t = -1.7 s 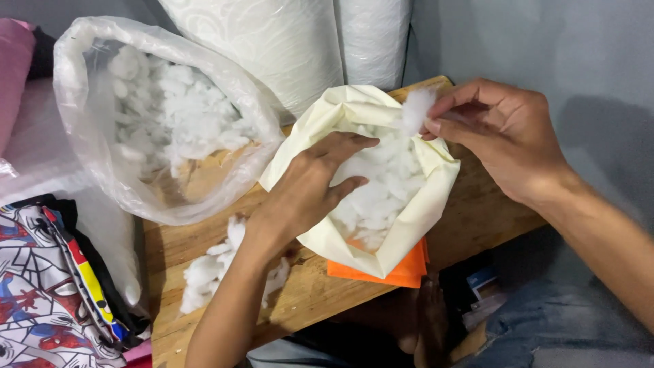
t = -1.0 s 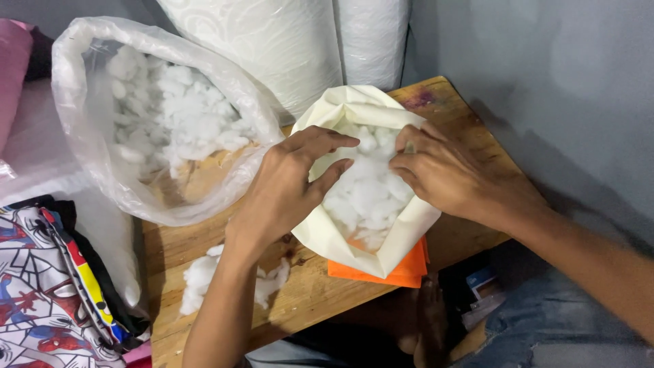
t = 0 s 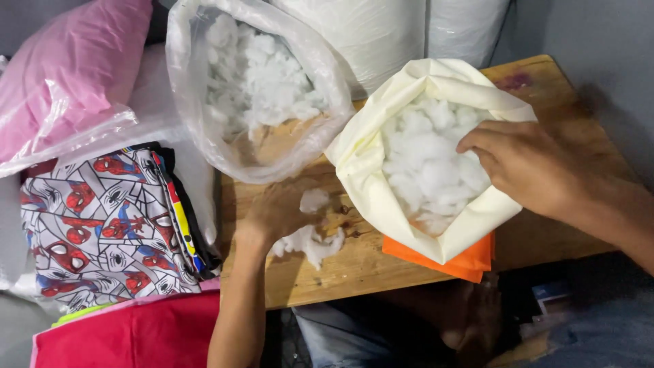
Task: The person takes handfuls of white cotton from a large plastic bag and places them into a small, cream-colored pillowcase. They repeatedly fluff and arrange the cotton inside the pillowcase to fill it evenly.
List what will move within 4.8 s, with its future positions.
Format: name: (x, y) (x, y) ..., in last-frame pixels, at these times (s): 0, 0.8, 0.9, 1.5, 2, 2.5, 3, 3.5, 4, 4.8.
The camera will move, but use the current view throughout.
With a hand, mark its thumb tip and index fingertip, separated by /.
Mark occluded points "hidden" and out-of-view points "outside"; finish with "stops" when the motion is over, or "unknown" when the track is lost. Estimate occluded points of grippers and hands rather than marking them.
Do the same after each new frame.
small white cotton tuft: (314, 200) (304, 201) (303, 200) (379, 122) (464, 140) hidden hidden hidden hidden hidden
small white cotton tuft: hidden hidden hidden (311, 207) (302, 211) (311, 208) (302, 199) (322, 204) (337, 178) hidden
left hand: (323, 221)/(320, 185) (310, 202)/(306, 173) (311, 203)/(299, 163) (334, 222)/(319, 179) (319, 220)/(322, 205) (315, 217)/(311, 206) (321, 203)/(317, 195) (336, 227)/(322, 195) (330, 197)/(329, 187) (333, 126)/(337, 116)
right hand: (479, 152)/(462, 151) (323, 221)/(294, 185) (318, 219)/(285, 184) (378, 130)/(372, 113) (453, 146)/(449, 148) (430, 225)/(427, 226) (362, 217)/(345, 206) (326, 191)/(320, 191) (342, 190)/(332, 162) (452, 145)/(451, 132)

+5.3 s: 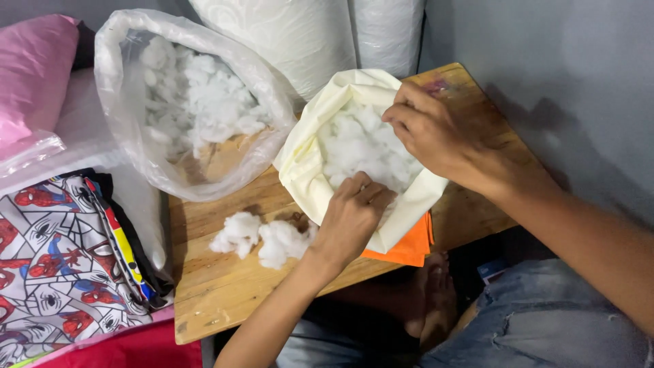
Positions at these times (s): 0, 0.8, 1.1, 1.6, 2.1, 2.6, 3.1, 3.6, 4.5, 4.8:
long white cotton clump: (284, 242) (284, 242) (284, 242) (285, 231) (283, 235) (293, 235) (298, 237) (290, 239) (296, 226) (306, 250)
left hand: (386, 199)/(389, 197) (373, 213)/(376, 196) (289, 212)/(276, 190) (280, 247)/(275, 218) (282, 257)/(272, 235) (285, 246)/(280, 222) (282, 249)/(286, 230) (279, 235)/(279, 225) (275, 222)/(270, 214) (309, 233)/(283, 188)
right hand: (393, 118)/(388, 117) (392, 132)/(375, 118) (379, 124)/(366, 114) (326, 204)/(315, 196) (295, 210)/(277, 203) (383, 116)/(384, 115) (415, 124)/(391, 127) (288, 263)/(274, 214) (299, 184)/(294, 170) (286, 211)/(282, 198)

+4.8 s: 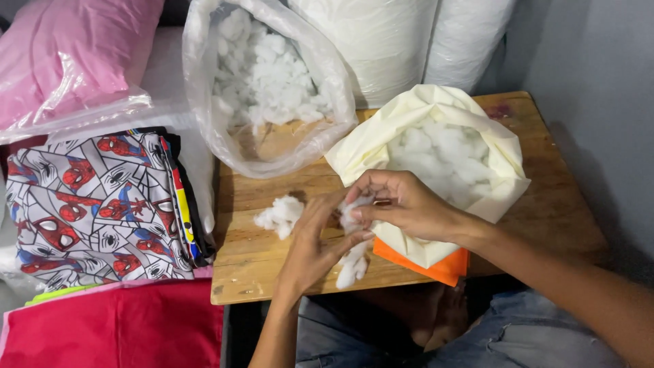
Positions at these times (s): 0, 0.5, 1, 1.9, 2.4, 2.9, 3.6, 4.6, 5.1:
thin white cotton wisp: hidden (317, 211) (335, 223) (354, 226) stops
left hand: (370, 239)/(355, 192) (317, 208)/(322, 220) (333, 236)/(329, 216) (366, 195)/(333, 166) (382, 152)/(382, 153) (374, 152)/(370, 166) (375, 157)/(373, 168) (388, 158)/(383, 169) (375, 155)/(373, 165)
right hand: (353, 214)/(348, 200) (425, 156)/(421, 137) (441, 133)/(444, 133) (417, 130)/(427, 127) (389, 166)/(386, 135) (405, 164)/(399, 141) (392, 178)/(413, 127) (404, 189)/(393, 135) (399, 171)/(399, 159)

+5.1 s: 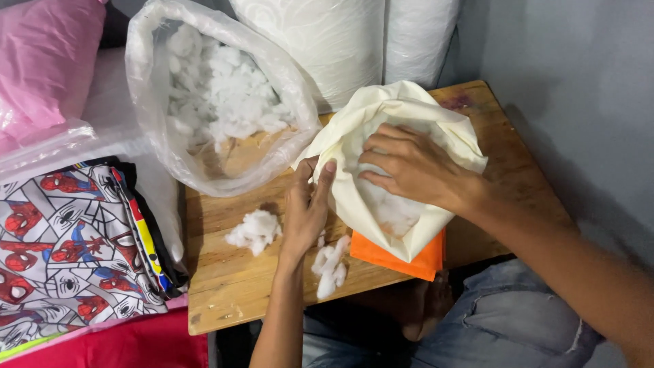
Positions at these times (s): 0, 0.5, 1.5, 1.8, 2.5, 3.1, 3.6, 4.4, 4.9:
long white cotton clump: (330, 266) (330, 266) (330, 266) (330, 266) (330, 266) (330, 266) (330, 266) (335, 262) (315, 247)
thin white cotton wisp: (321, 240) (321, 240) (314, 245) (281, 205) hidden hidden hidden hidden hidden
left hand: (333, 163)/(335, 172) (337, 164)/(339, 175) (315, 226)/(323, 227) (286, 204)/(287, 197) (364, 173)/(381, 151) (383, 173)/(383, 165) (366, 184)/(379, 156) (350, 285)/(323, 235) (306, 256)/(303, 239)
right hand: (364, 174)/(362, 162) (354, 179)/(358, 178) (375, 170)/(373, 165) (375, 168)/(372, 162) (411, 137)/(407, 131) (410, 147)/(407, 149) (414, 139)/(406, 146) (388, 167)/(378, 158) (357, 254)/(331, 207)

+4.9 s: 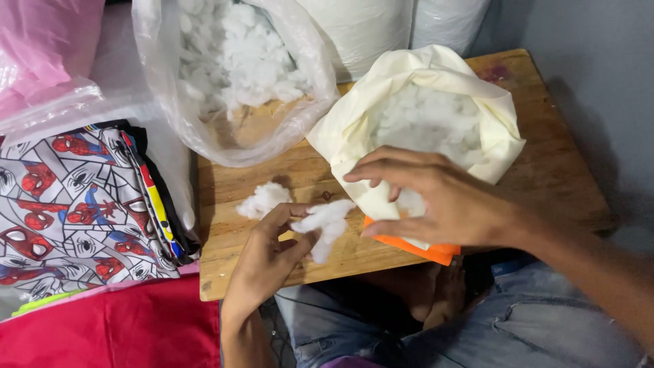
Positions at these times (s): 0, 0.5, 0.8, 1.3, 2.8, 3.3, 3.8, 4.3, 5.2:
long white cotton clump: (326, 225) (411, 142) (432, 118) (425, 93) (430, 101) (379, 75) (427, 118) (426, 96) (373, 124)
left hand: (316, 233)/(314, 215) (431, 136)/(419, 107) (411, 135)/(420, 125) (434, 88)/(417, 117) (431, 115)/(421, 129) (388, 75)/(378, 94) (433, 120)/(432, 125) (416, 98)/(407, 127) (386, 101)/(381, 128)
right hand: (370, 235)/(345, 182) (425, 121)/(417, 110) (459, 117)/(452, 106) (454, 117)/(452, 107) (461, 89)/(457, 79) (452, 115)/(449, 106) (429, 148)/(418, 94) (434, 141)/(438, 79) (455, 103)/(451, 94)

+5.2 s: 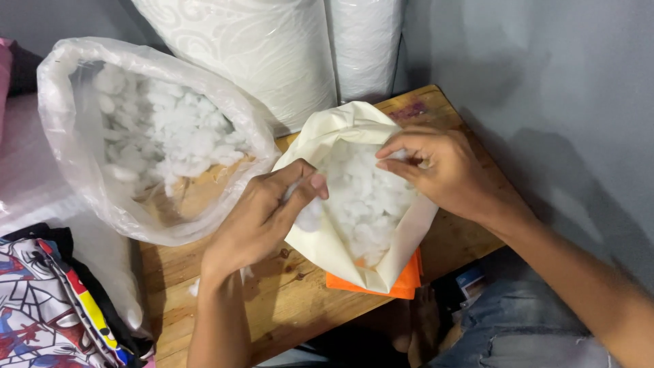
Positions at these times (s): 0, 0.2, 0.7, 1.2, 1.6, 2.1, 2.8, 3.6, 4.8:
long white cotton clump: (307, 208) (317, 199) (341, 175) (252, 147) (328, 163) (265, 147) (348, 160) (311, 148) hidden
left hand: (316, 180)/(319, 200) (312, 182)/(341, 175) (340, 181)/(345, 155) (264, 139)/(259, 124) (347, 170)/(339, 149) (277, 139)/(270, 135) (340, 170)/(343, 149) (314, 151)/(320, 133) (296, 178)/(293, 168)
right hand: (382, 160)/(377, 154) (396, 162)/(382, 153) (368, 182)/(369, 172) (385, 168)/(395, 160) (366, 215)/(359, 151) (378, 177)/(387, 161) (360, 193)/(357, 135) (381, 164)/(362, 148) (338, 179)/(328, 189)

